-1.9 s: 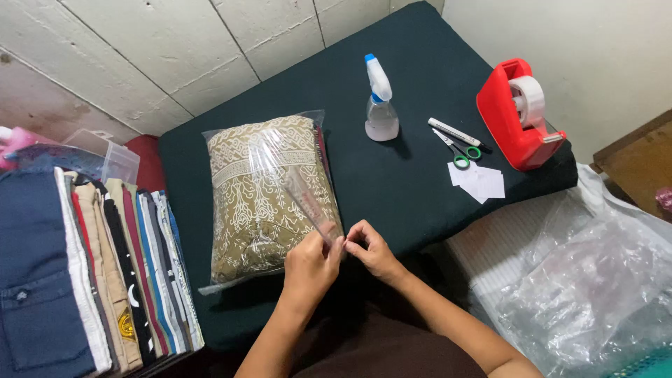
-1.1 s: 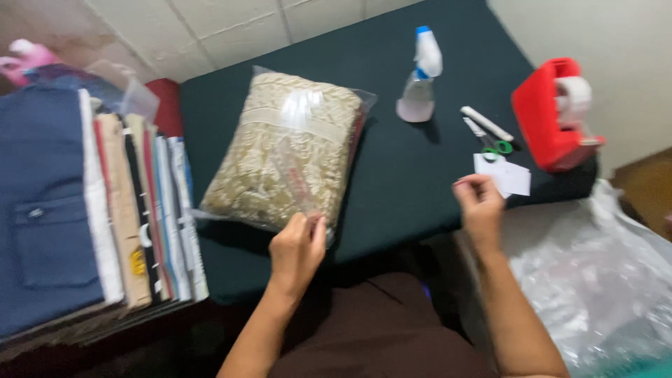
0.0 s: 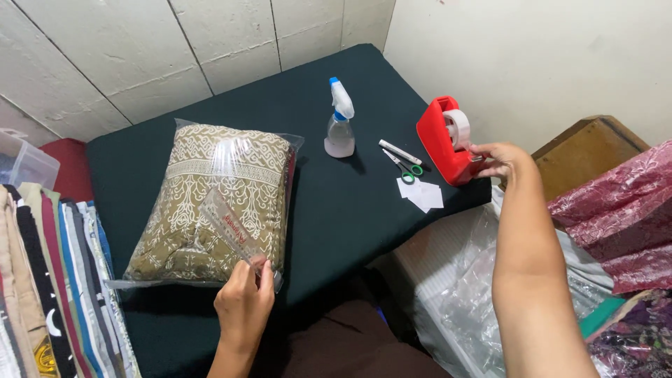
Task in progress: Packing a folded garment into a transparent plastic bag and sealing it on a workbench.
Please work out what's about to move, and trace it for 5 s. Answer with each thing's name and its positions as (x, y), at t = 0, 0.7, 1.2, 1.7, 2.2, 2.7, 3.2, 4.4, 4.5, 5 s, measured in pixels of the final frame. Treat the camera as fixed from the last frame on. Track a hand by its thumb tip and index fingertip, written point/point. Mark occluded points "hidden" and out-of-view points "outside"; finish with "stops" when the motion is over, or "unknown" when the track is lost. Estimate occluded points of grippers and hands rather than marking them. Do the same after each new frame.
clear plastic bag of folded patterned garments: (217, 204) (217, 204) (217, 204) (217, 204) (231, 191) stops
right hand: (473, 146)/(470, 150) (486, 160)/(485, 160) (486, 164)/(488, 163) (322, 256)/(317, 243) (293, 267)/(291, 261) (288, 263)/(283, 255) (287, 263)/(291, 251) (286, 262)/(300, 249) (287, 262)/(301, 251) (294, 263)/(308, 250)

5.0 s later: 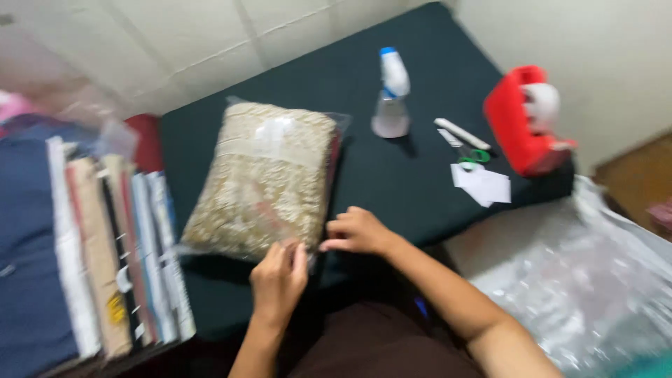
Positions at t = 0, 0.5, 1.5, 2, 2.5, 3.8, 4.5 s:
transparent ruler with red lettering: (271, 218) (261, 221) (266, 218) (262, 214) (270, 210) (257, 205) (257, 206)
left hand: (304, 248)/(300, 246) (302, 251)/(297, 247) (302, 250)/(297, 245) (301, 251)/(297, 245) (303, 245)/(299, 243) (298, 240)/(292, 235) (298, 240)/(292, 237)
right hand: (325, 251)/(340, 240) (562, 122)/(572, 124) (570, 147)/(562, 138) (564, 155)/(558, 149) (483, 193)/(485, 193) (314, 256)/(314, 242) (315, 254)/(321, 239)

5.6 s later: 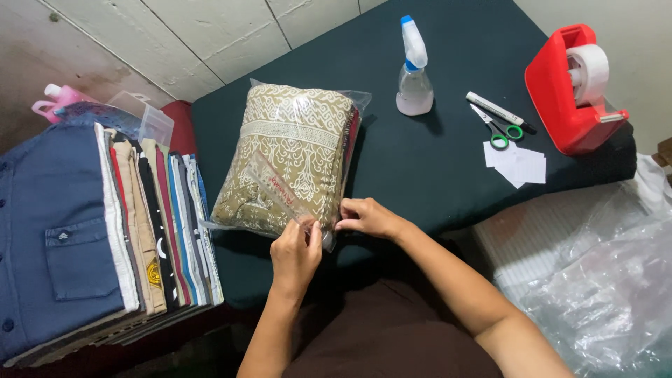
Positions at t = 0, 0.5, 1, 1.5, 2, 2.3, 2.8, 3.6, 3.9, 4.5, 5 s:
transparent ruler with red lettering: (279, 189) (278, 190) (279, 188) (282, 189) (283, 189) (281, 187) (280, 192) (255, 179) (234, 176) (340, 214) (340, 213)
left hand: (316, 222)/(313, 220) (316, 223)/(312, 220) (317, 223)/(312, 220) (318, 224)/(313, 219) (318, 224)/(312, 223) (319, 225)/(315, 224) (320, 225)/(315, 221) (306, 216)/(303, 213) (272, 226)/(279, 215) (334, 237)/(317, 216) (332, 238)/(315, 216)
right hand: (339, 228)/(348, 216) (341, 236)/(350, 223) (338, 235)/(350, 223) (331, 242)/(351, 234) (333, 250)/(353, 242) (341, 238)/(359, 228) (338, 238)/(345, 232) (330, 251)/(330, 243) (353, 225)/(359, 217) (345, 232)/(346, 220) (346, 221)/(345, 212)

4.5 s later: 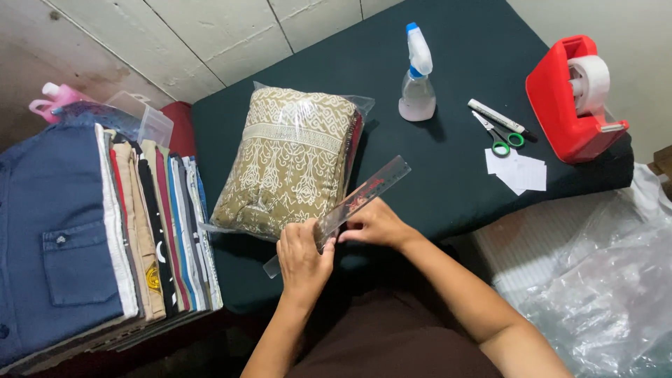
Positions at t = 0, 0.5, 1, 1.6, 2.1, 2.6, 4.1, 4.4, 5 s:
clear plastic bag of folded patterned garments: (289, 166) (287, 167) (286, 170) (286, 170) (303, 174) (290, 174) (276, 179) (266, 182) (266, 182)
transparent ruler with red lettering: (338, 216) (338, 216) (294, 182) (303, 186) (398, 132) (400, 174) (277, 207) (277, 209) (274, 221)
left hand: (332, 239)/(315, 218) (330, 240)/(313, 219) (292, 238)/(293, 232) (313, 243)/(315, 220) (232, 191)/(244, 196) (283, 274)/(269, 248) (275, 261)/(274, 260) (262, 267)/(260, 268) (282, 267)/(260, 259)
right hand: (343, 235)/(343, 223) (343, 224)/(343, 215) (353, 235)/(369, 230) (360, 255)/(355, 252) (396, 206)/(396, 194) (374, 197)/(375, 183) (271, 254)/(257, 254) (265, 254)/(258, 252) (256, 260)/(259, 250)

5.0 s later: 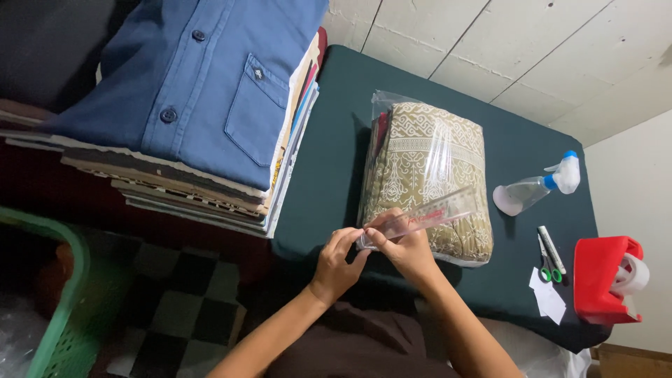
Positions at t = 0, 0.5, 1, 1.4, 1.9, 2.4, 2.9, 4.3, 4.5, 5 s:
clear plastic bag of folded patterned garments: (427, 181) (425, 179) (423, 176) (422, 177) (427, 183) (434, 189) (437, 190) (437, 191) (439, 191) (446, 192)
transparent ruler with red lettering: (422, 217) (413, 216) (414, 201) (407, 204) (413, 214) (470, 285) (445, 266) (474, 234) (493, 256) (530, 342)
left hand: (366, 249)/(359, 230) (367, 247)/(363, 231) (361, 245)/(362, 231) (358, 241)/(361, 230) (365, 253)/(367, 242) (388, 270)/(395, 266) (386, 272)/(397, 266) (412, 271)/(413, 266) (426, 277)/(426, 274) (431, 290)/(435, 285)
right hand: (370, 232)/(375, 225) (370, 244)/(373, 231) (368, 230)/(372, 225) (368, 227)/(373, 222) (372, 246)/(379, 235) (412, 289)/(418, 275) (403, 280)/(411, 272) (429, 260)/(445, 263) (446, 272)/(453, 270) (462, 310)/(467, 297)

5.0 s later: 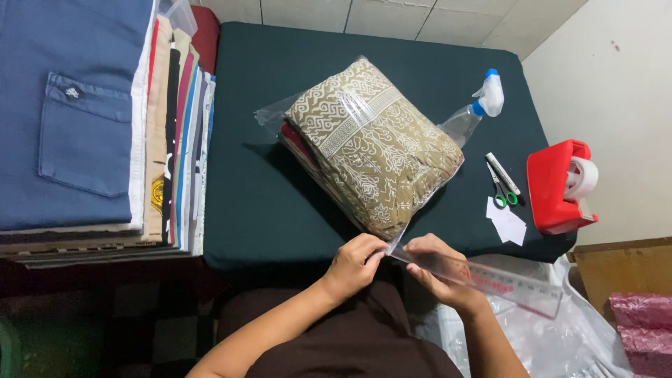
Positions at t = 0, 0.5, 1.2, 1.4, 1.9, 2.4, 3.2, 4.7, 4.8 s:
transparent ruler with red lettering: (478, 278) (471, 279) (424, 239) (411, 222) (407, 200) (417, 179) (435, 171) (409, 156) (412, 156)
left hand: (382, 253)/(383, 248) (383, 253)/(386, 248) (378, 252)/(384, 245) (376, 247)/(373, 236) (374, 237)/(364, 234) (374, 241)/(370, 197) (410, 221)/(423, 191) (411, 212)/(415, 203) (413, 212)/(417, 203)
right hand: (410, 266)/(412, 252) (408, 269)/(408, 253) (385, 252)/(392, 244) (379, 245)/(392, 239) (375, 229)/(383, 223) (380, 219)/(391, 218) (411, 207)/(420, 207) (396, 241)/(411, 239) (397, 238)/(411, 238)

